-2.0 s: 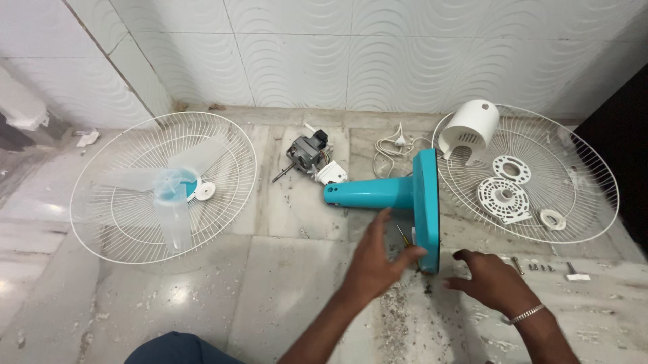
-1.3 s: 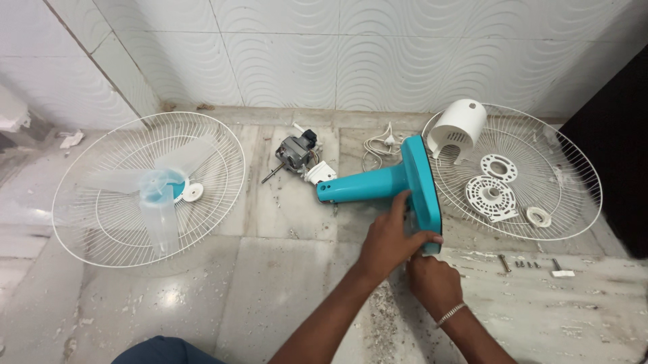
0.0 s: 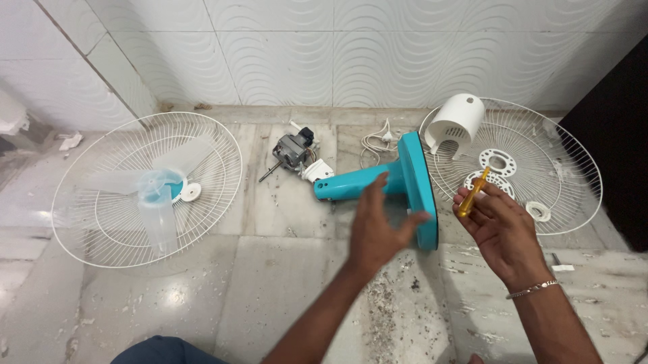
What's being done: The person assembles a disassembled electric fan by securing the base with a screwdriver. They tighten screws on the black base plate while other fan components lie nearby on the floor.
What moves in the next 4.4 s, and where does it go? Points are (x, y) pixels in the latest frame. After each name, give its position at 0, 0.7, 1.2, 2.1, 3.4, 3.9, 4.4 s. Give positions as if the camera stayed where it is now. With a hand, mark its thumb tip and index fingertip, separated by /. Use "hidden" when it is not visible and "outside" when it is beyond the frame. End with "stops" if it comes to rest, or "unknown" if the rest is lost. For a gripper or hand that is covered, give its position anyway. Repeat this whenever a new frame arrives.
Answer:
teal fan stand with black base plate: (403, 187) (398, 188) (392, 198) (355, 198) (354, 194) (354, 197) (355, 199)
yellow-handled screwdriver: (474, 192) (491, 197) (470, 205) (443, 215) (381, 204) (381, 205) (385, 208)
grey fan motor with white bracket: (293, 151) (293, 151) (286, 151) (284, 152) (279, 151) (277, 135) (277, 137)
left hand: (430, 217)/(383, 172) (429, 234)/(394, 193) (386, 238)/(374, 192) (316, 207)/(319, 186) (311, 184)/(305, 181) (286, 175)/(285, 162) (280, 214)/(272, 195)
right hand: (483, 196)/(474, 186) (477, 209)/(475, 195) (440, 202)/(442, 185) (420, 211)/(427, 187) (382, 206)/(370, 163) (379, 206)/(367, 167) (384, 207)/(370, 172)

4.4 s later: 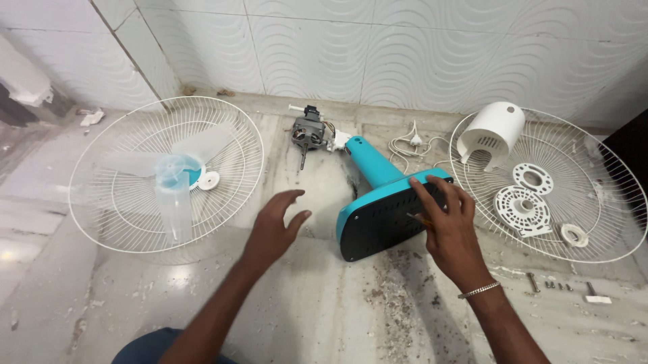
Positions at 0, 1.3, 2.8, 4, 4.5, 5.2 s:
teal fan stand with black base plate: (390, 208) (373, 210) (386, 208) (388, 208) (393, 213) (384, 203)
yellow-handled screwdriver: (423, 221) hidden (475, 252) (475, 248) (476, 249) (413, 183)
left hand: (308, 216)/(300, 194) (332, 209)/(310, 189) (305, 238)/(303, 205) (358, 227)/(340, 182) (358, 215)/(347, 172) (338, 179)/(321, 135)
right hand: (422, 220)/(412, 181) (424, 237)/(432, 195) (458, 241)/(452, 227) (458, 237)/(451, 229) (451, 240)/(457, 225) (413, 204)/(416, 185)

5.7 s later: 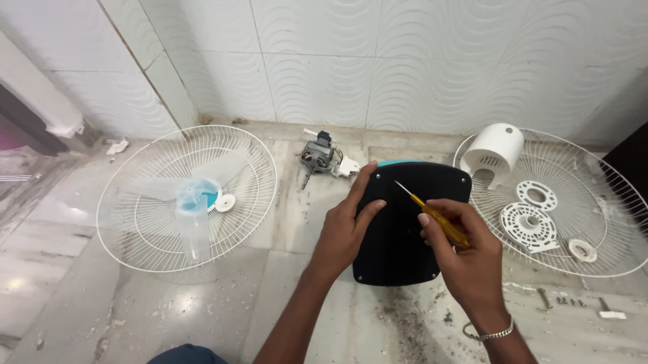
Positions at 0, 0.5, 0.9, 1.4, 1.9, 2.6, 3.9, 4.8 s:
teal fan stand with black base plate: (408, 221) (413, 228) (412, 229) (415, 228) (414, 228) (411, 235) (410, 231) (416, 230)
yellow-handled screwdriver: (435, 216) (456, 217) (466, 214) (446, 214) (444, 217) (445, 222) (463, 216) (465, 217)
left hand: (383, 202)/(370, 160) (402, 206)/(397, 166) (403, 208)/(400, 170) (404, 207)/(398, 168) (405, 209)/(399, 171) (398, 210)/(387, 196) (417, 204)/(423, 175) (428, 202)/(435, 174)
right hand: (424, 223)/(429, 205) (446, 220)/(449, 203) (456, 217)/(460, 201) (439, 223)/(445, 203) (434, 224)/(442, 205) (437, 225)/(441, 209) (456, 218)/(456, 220) (461, 218)/(456, 224)

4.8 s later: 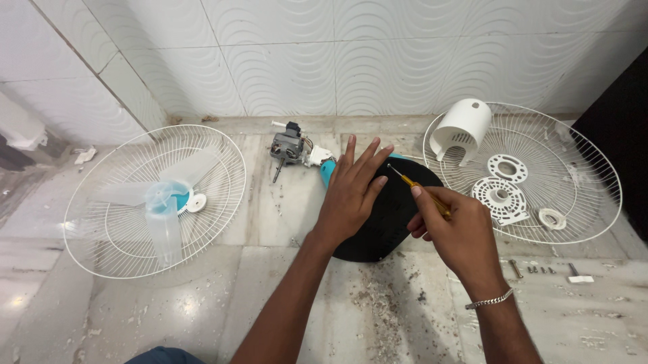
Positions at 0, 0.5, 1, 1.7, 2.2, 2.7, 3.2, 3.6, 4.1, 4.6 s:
teal fan stand with black base plate: (383, 207) (382, 207) (373, 209) stops
yellow-handled screwdriver: (421, 191) (422, 190) (404, 196) (401, 198) (397, 196) (394, 196) (415, 182) (394, 198) (390, 199) (393, 194)
left hand: (384, 179)/(389, 148) (387, 177)/(392, 150) (370, 184)/(370, 158) (368, 185)/(367, 157) (370, 184)/(368, 156) (368, 184)/(366, 158) (363, 188)/(359, 161) (364, 188)/(361, 161) stops
right hand: (416, 193)/(414, 199) (419, 188)/(412, 195) (400, 195)/(393, 201) (394, 197)/(393, 200) (393, 202)/(396, 200) (392, 206)/(400, 189) (430, 184)/(410, 198) (406, 195)/(391, 213) (387, 203)/(395, 197) (392, 206)/(401, 190)

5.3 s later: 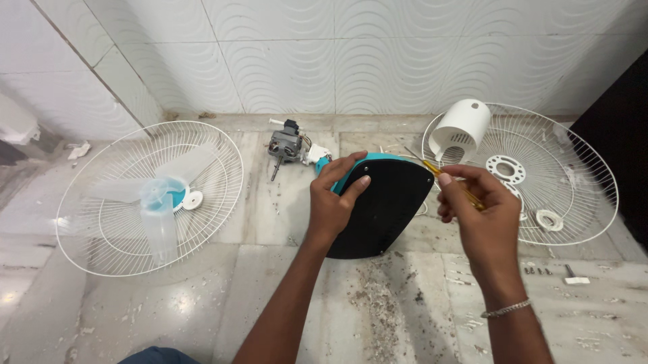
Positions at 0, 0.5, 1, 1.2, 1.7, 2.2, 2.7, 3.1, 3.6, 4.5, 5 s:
yellow-handled screwdriver: (443, 177) (406, 193) (405, 191) (405, 191) (400, 183) (438, 179) (407, 189) (406, 188) (410, 187) (405, 190) (399, 180)
right hand: (443, 178)/(441, 170) (405, 193)/(403, 189) (401, 193)/(401, 186) (401, 194)/(402, 184) (402, 192)/(402, 184) (436, 179)/(434, 175) (409, 185)/(403, 191) (409, 186)/(403, 190) (403, 184)/(403, 184) (396, 200)/(403, 178) (414, 182)/(407, 176)

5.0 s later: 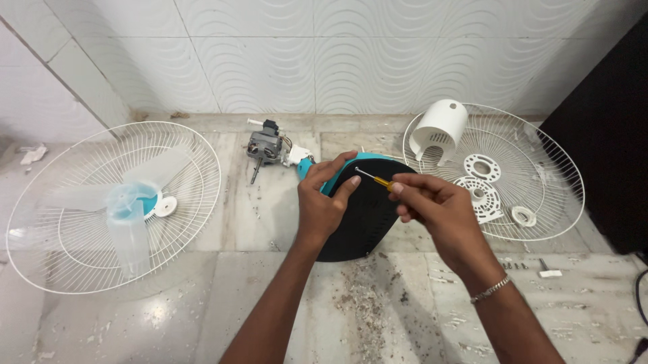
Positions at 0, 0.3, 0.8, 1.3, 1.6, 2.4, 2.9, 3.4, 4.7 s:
yellow-handled screwdriver: (389, 186) (393, 190) (384, 187) (415, 180) (407, 183) (395, 192) (386, 188) (408, 187) (387, 189)
right hand: (404, 188)/(396, 181) (395, 190)/(388, 187) (385, 205)/(383, 184) (404, 185)/(413, 161) (405, 184)/(405, 176) (389, 192)/(391, 179) (390, 200)/(386, 181) (402, 186)/(405, 180) (387, 200)/(388, 184)

